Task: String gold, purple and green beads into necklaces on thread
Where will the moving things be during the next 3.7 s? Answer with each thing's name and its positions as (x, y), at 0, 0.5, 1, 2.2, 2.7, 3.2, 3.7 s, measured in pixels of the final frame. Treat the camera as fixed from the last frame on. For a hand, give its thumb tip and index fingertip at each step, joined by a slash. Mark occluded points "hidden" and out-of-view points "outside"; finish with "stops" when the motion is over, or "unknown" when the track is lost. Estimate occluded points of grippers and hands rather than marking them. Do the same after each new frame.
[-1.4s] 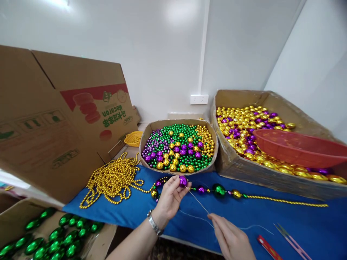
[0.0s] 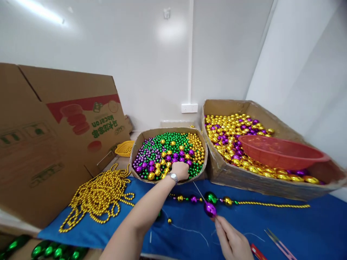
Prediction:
large purple oval bead: (210, 209) (210, 210) (204, 212) (204, 213) (205, 214) (201, 214) (201, 216)
long needle with white thread: (202, 196) (202, 195) (197, 201) (194, 199) (195, 200) (195, 206) (195, 208)
small green bead: hidden (186, 172) (185, 183) (196, 202) (197, 202) (193, 204) (193, 205)
medium gold bead: hidden hidden hidden (182, 187) (182, 186) (185, 193) (185, 194)
left hand: (192, 170)/(191, 168) (186, 170)/(188, 168) (184, 181)/(189, 181) (187, 194)/(188, 180) (186, 194)/(188, 179) (190, 197)/(190, 186) (187, 194)/(185, 188)
right hand: (218, 225)/(211, 218) (217, 225)/(210, 218) (213, 227)/(205, 219) (214, 227)/(206, 219) (216, 229)/(209, 220) (211, 224)/(205, 221) (209, 227)/(204, 222)

